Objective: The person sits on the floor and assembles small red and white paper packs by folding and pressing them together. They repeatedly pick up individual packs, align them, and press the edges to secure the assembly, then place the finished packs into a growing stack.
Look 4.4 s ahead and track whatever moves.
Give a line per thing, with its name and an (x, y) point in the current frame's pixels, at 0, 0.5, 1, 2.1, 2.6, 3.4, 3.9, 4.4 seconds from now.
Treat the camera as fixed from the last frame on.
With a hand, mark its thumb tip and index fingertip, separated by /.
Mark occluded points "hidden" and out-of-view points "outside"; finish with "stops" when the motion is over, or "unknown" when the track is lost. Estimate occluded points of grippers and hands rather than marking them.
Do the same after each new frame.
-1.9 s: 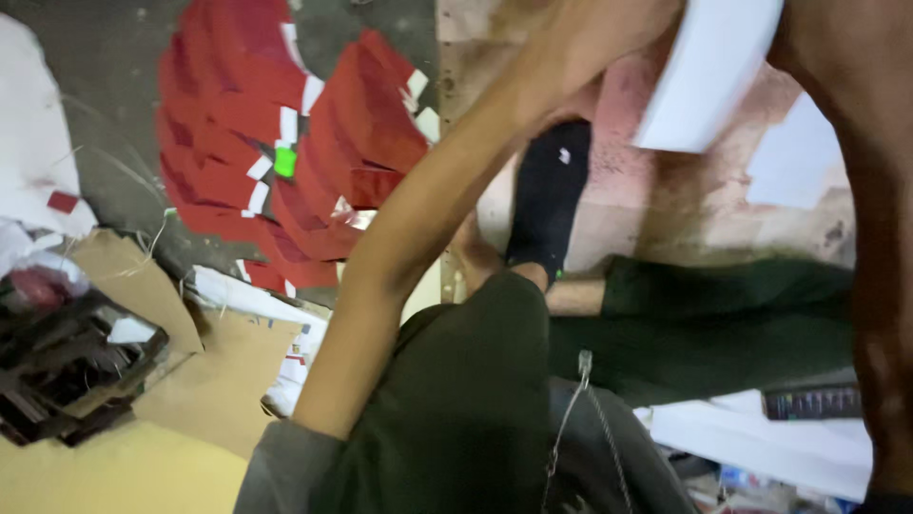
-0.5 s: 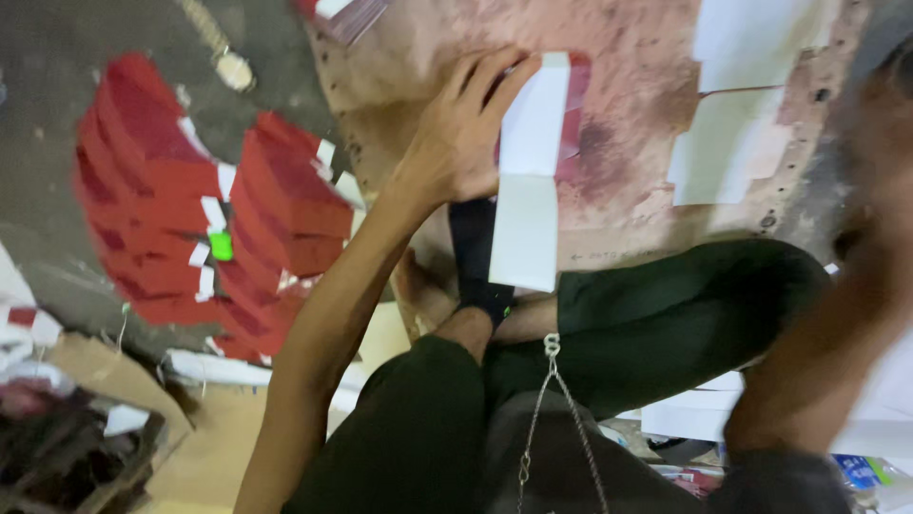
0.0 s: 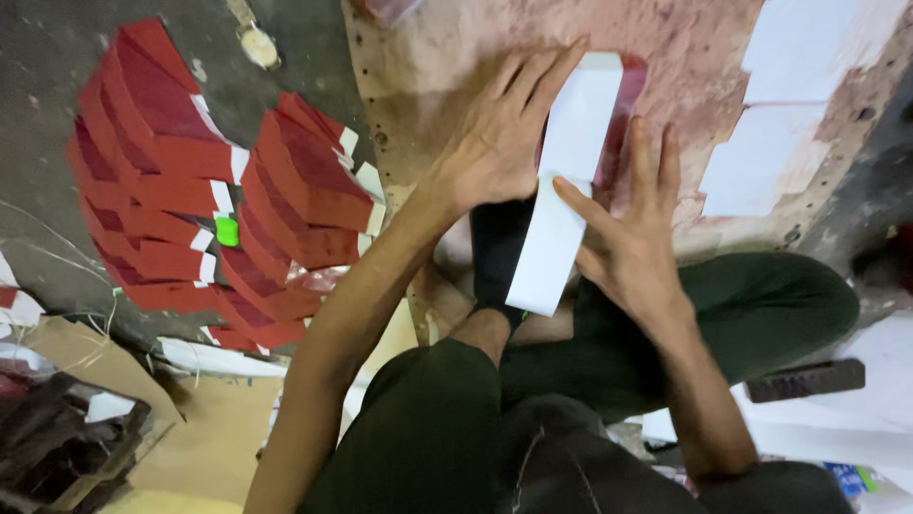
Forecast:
white paper band strip: (568, 157) (595, 121) (592, 141) (646, 137) (629, 108) (600, 146) (583, 148) (596, 122)
bundle of red paper packs: (593, 121) (603, 129) (607, 142) (633, 157) (622, 145) (603, 142) (584, 145) (596, 122)
left hand: (559, 162)/(572, 41) (583, 178)/(567, 44) (565, 163)/(599, 64) (618, 200)/(588, 88) (590, 175)/(551, 133) (565, 147)/(552, 125) (543, 146)/(528, 122) (547, 182)/(529, 147)
right hand: (568, 240)/(566, 190) (610, 49)/(611, 37) (599, 56)/outside (626, 202)/(711, 156) (635, 185)/(668, 153) (634, 164)/(664, 148) (604, 187)/(677, 106) (603, 211)/(674, 92)

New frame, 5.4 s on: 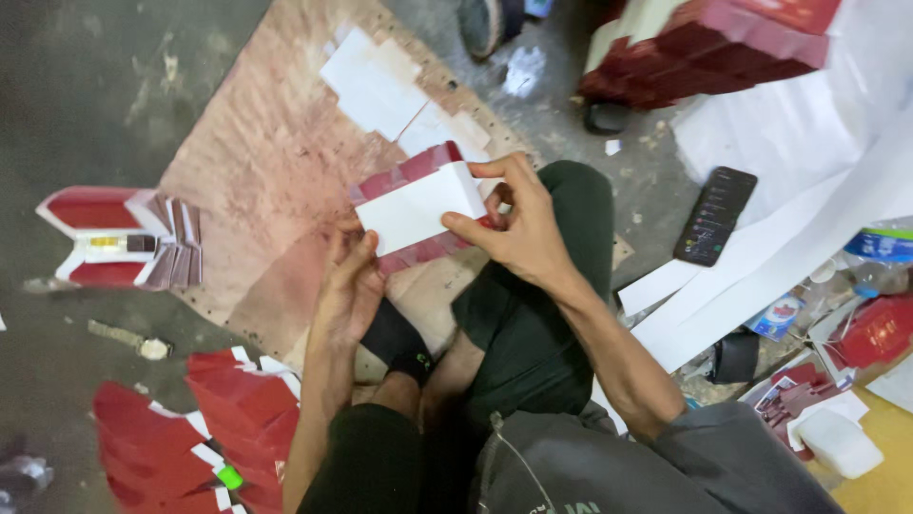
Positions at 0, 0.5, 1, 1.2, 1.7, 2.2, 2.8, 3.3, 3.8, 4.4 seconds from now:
white paper band strip: (418, 208) (465, 119) (728, 49) (828, 22) hidden hidden hidden hidden hidden hidden
bundle of red paper packs: (419, 208) (470, 120) (733, 47) (823, 23) hidden hidden hidden hidden hidden hidden
bundle of red paper packs with gold print: (763, 29) (763, 29) outside outside outside outside stops
left hand: (367, 233)/(361, 222) (377, 155)/(402, 111) (626, 51)/(605, 21) (757, 10)/outside outside (381, 223)/(373, 206) (340, 270)/(336, 260) (329, 266)/(325, 255) (333, 256)/(328, 245) outside
right hand: (455, 218)/(470, 173) (705, 54)/outside (845, 181)/outside (885, 192)/outside (759, 8)/outside (585, 169)/(685, 129) (407, 165)/(423, 102) unknown

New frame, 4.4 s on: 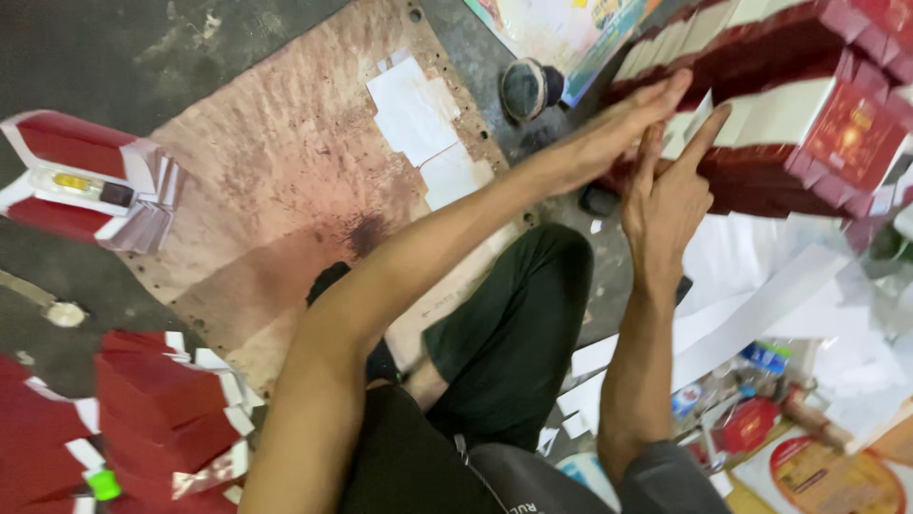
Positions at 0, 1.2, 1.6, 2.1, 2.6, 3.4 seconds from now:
left hand: (673, 99)/(675, 74) (776, 103)/(752, 63) (757, 115)/(717, 66) (321, 375)/(362, 330) (303, 415)/(307, 396) (297, 347)/(282, 328)
right hand: (652, 133)/(731, 111) (878, 201)/(863, 144) (862, 205)/(860, 160) (543, 241)/(590, 201) (289, 104)/(310, 40) (346, 291)/(347, 288)

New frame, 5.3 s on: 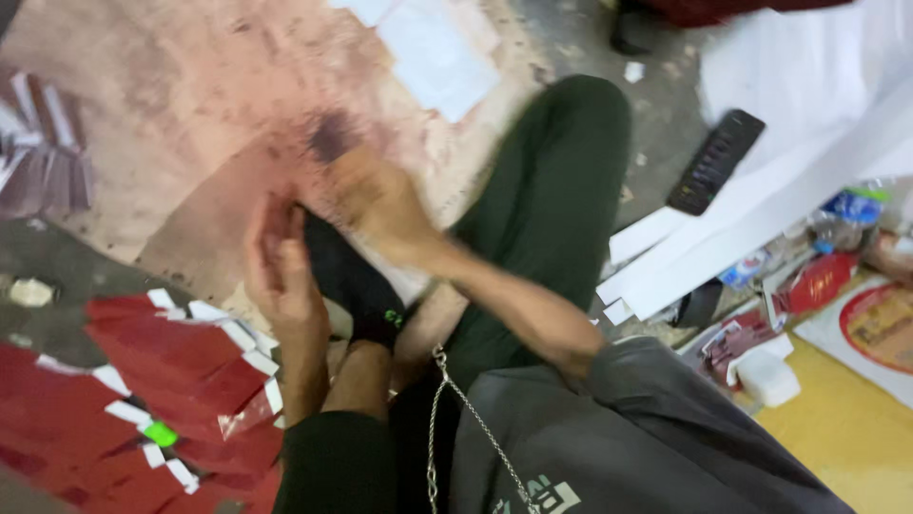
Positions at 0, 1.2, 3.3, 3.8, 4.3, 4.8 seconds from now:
left hand: (305, 241)/(286, 204) (222, 196)/(199, 166) outside (287, 200)/(249, 169) (291, 204)/(246, 172) (287, 192)/(251, 167)
right hand: (343, 165)/(344, 177) (293, 247)/(268, 235) unknown

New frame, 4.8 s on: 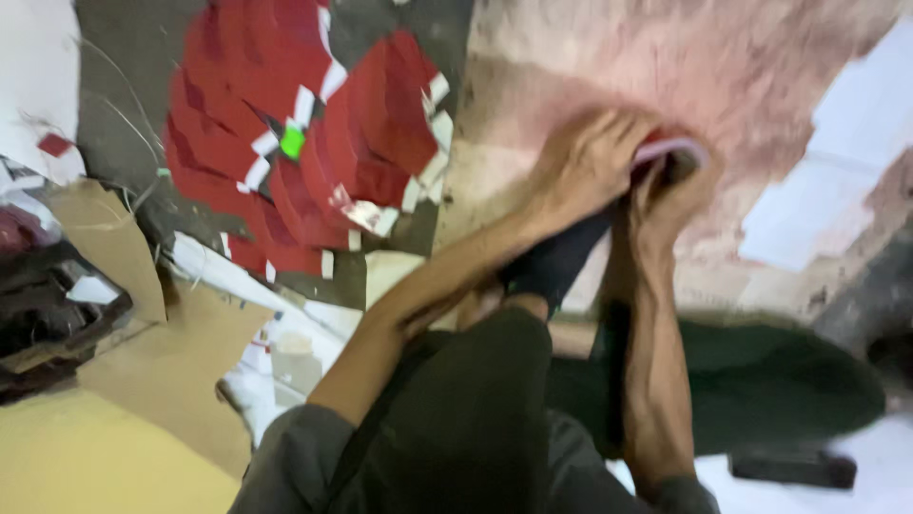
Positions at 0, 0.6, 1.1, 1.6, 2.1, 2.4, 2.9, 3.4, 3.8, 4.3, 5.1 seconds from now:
bunch of flat red and white paper blanks: (665, 150) (672, 146) (651, 182) (675, 187) (690, 191) (711, 204) (771, 209) (781, 205) (771, 203) (764, 203) (773, 195)
left hand: (626, 158)/(648, 121) (653, 152)/(640, 112) (650, 199)/(648, 185) (668, 209)/(666, 187) (659, 212)/(647, 201) (674, 215)/(657, 200) (731, 219)/(732, 189) (733, 213)/(738, 191) (742, 220)/(743, 170) (678, 236)/(727, 226) (700, 242)/(749, 218)
right hand: (659, 149)/(678, 136) (644, 174)/(672, 156) (684, 212)/(692, 196) (692, 209)/(691, 209) (691, 214)/(694, 229) (715, 223)/(724, 225) (758, 227)/(814, 239) (762, 218)/(801, 224) (751, 218)/(780, 221) (740, 219)/(819, 216) (763, 239)/(863, 220)

